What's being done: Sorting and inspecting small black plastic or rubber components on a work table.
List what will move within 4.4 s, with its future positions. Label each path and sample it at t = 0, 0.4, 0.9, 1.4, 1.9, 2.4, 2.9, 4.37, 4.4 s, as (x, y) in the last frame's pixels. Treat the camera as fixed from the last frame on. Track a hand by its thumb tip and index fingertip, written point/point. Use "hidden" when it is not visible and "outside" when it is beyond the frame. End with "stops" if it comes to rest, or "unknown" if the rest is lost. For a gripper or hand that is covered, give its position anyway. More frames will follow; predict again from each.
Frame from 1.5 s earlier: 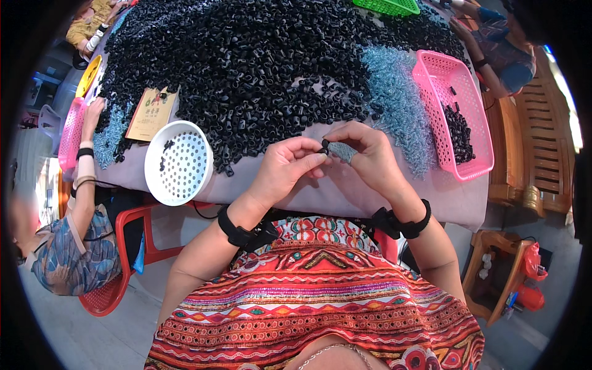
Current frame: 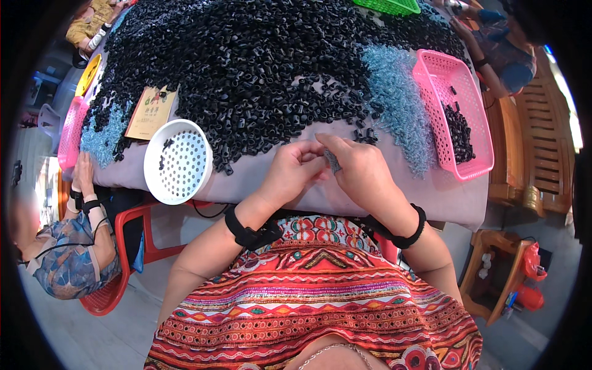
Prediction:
small black plastic clip piece: hidden hidden (322, 142) (329, 145) (463, 123) hidden hidden hidden hidden
small black plastic clip piece: hidden hidden hidden hidden hidden (337, 153) (322, 155) (323, 159) (323, 159)
left hand: (324, 159)/(328, 156) (324, 154)/(330, 152) (317, 146)/(326, 144) (328, 148)/(334, 158) (341, 145)/(346, 140) (336, 159)/(339, 149) (323, 157)/(320, 156) (322, 165)/(325, 160) (322, 165)/(324, 160)
right hand: (329, 164)/(322, 137) (332, 162)/(320, 131) (330, 165)/(318, 129) (328, 164)/(337, 148) (450, 133)/(462, 115) (387, 149)/(381, 137) (397, 153)/(392, 142) stops

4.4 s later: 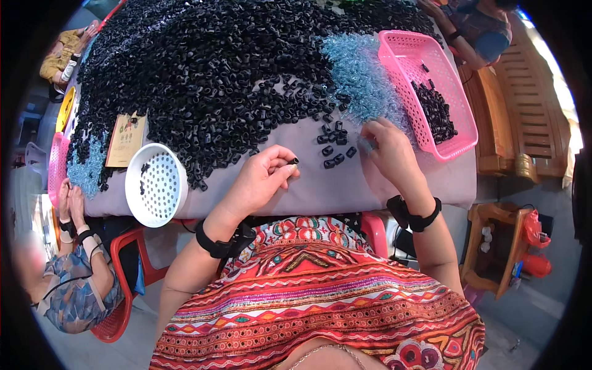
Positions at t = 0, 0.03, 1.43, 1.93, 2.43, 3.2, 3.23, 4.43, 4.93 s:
small black plastic clip piece: (294, 161) (294, 161) (308, 166) (292, 154) (288, 156) (287, 146) (287, 146) (290, 143) (297, 142)
left hand: (293, 166)/(296, 161) (294, 167)/(296, 161) (305, 170)/(311, 167) (289, 157)/(295, 153) (286, 160)/(290, 155) (289, 150)/(293, 147) (289, 149)/(293, 147) (283, 145)/(293, 144) (292, 145)/(302, 153)
right hand: (373, 145)/(367, 134) (373, 146)/(368, 136) (326, 175)/(312, 160) (359, 124)/(348, 109) (328, 117)/(318, 111) (297, 148)/(290, 139) (294, 148)/(288, 140) (302, 159)/(287, 137) (303, 155)/(302, 137)

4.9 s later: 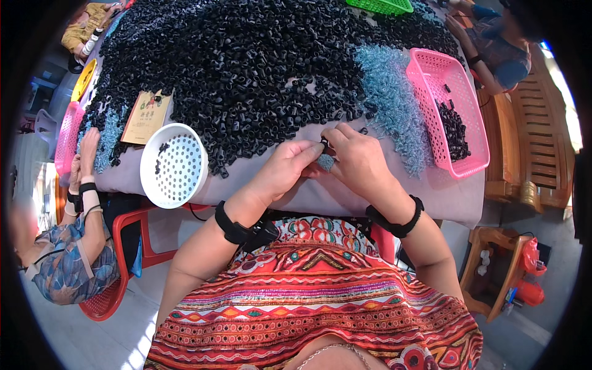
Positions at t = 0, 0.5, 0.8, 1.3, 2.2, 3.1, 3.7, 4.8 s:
small black plastic clip piece: hidden hidden (348, 140) (326, 142) (322, 159) (338, 152) (331, 157) (315, 145)
left hand: (319, 145)/(328, 154) (332, 138)/(340, 142) (340, 141)/(353, 132) (321, 147)/(321, 140) (319, 164)/(321, 163) (336, 158)/(339, 152) (330, 165)/(331, 156) (312, 152)/(316, 145)
right hand: (328, 156)/(330, 139) (422, 121)/(434, 106) (455, 134)/(462, 119) (388, 148)/(385, 140) (378, 152)/(370, 139) (350, 157)/(344, 149) (348, 164)/(340, 151) (344, 127)/(332, 116)

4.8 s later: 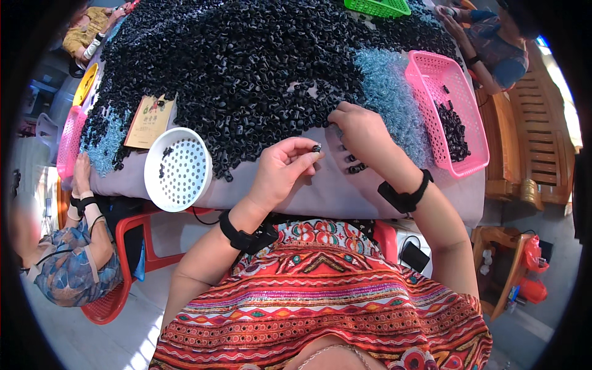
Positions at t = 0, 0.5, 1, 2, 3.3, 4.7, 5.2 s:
small black plastic clip piece: (316, 148) (312, 143) (323, 150) (317, 150) (326, 160) (412, 119) hidden
left hand: (313, 155)/(318, 147) (310, 148)/(317, 138) (319, 155)/(324, 148) (316, 157)/(321, 148) (325, 167)/(329, 158) (331, 142)/(340, 148) (339, 154)/(344, 145)
right hand: (344, 129)/(333, 119) (342, 124)/(335, 115) (348, 148)/(332, 130) (349, 150)/(333, 136) (339, 165)/(325, 155) (400, 125)/(408, 101) (390, 150)/(387, 137)

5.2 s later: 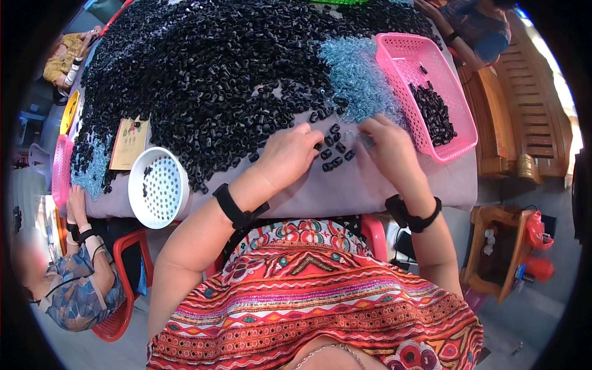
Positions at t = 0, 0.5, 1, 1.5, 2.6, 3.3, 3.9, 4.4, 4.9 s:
small black plastic clip piece: (318, 146) (302, 153) (310, 164) (301, 149) (292, 154) (282, 148) (291, 144) (295, 151) (295, 150)
left hand: (315, 152)/(320, 142) (296, 157)/(299, 148) (310, 173)/(314, 166) (296, 150)/(301, 143) (290, 157)/(296, 152) (279, 152)/(285, 143) (292, 154)/(297, 147) stops
right hand: (368, 141)/(364, 129) (367, 142)/(361, 130) (336, 157)/(329, 146) (312, 167)/(309, 150) (310, 164)/(292, 147) (308, 132)/(301, 125) (319, 142)/(294, 132) (310, 148)/(298, 133) (304, 147)/(297, 136)

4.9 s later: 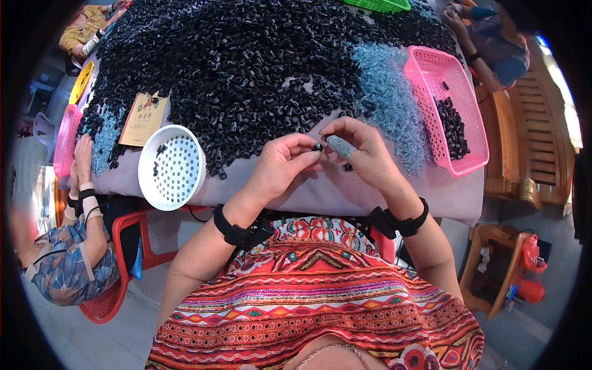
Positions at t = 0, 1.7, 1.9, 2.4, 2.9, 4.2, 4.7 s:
small black plastic clip piece: (318, 147) (316, 145) (319, 152) (308, 155) (300, 144) (317, 146) (324, 147)
left hand: (315, 153)/(321, 146) (317, 150)/(322, 148) (319, 158)/(324, 154) (310, 160)/(315, 154) (298, 147)/(303, 139) (314, 153)/(318, 150) (322, 150)/(328, 158)
right hand: (329, 145)/(323, 133) (331, 156)/(318, 139) (329, 153)/(324, 145) (331, 168)/(310, 152) (328, 162)/(325, 153) (330, 159)/(321, 133) (331, 158)/(328, 143)

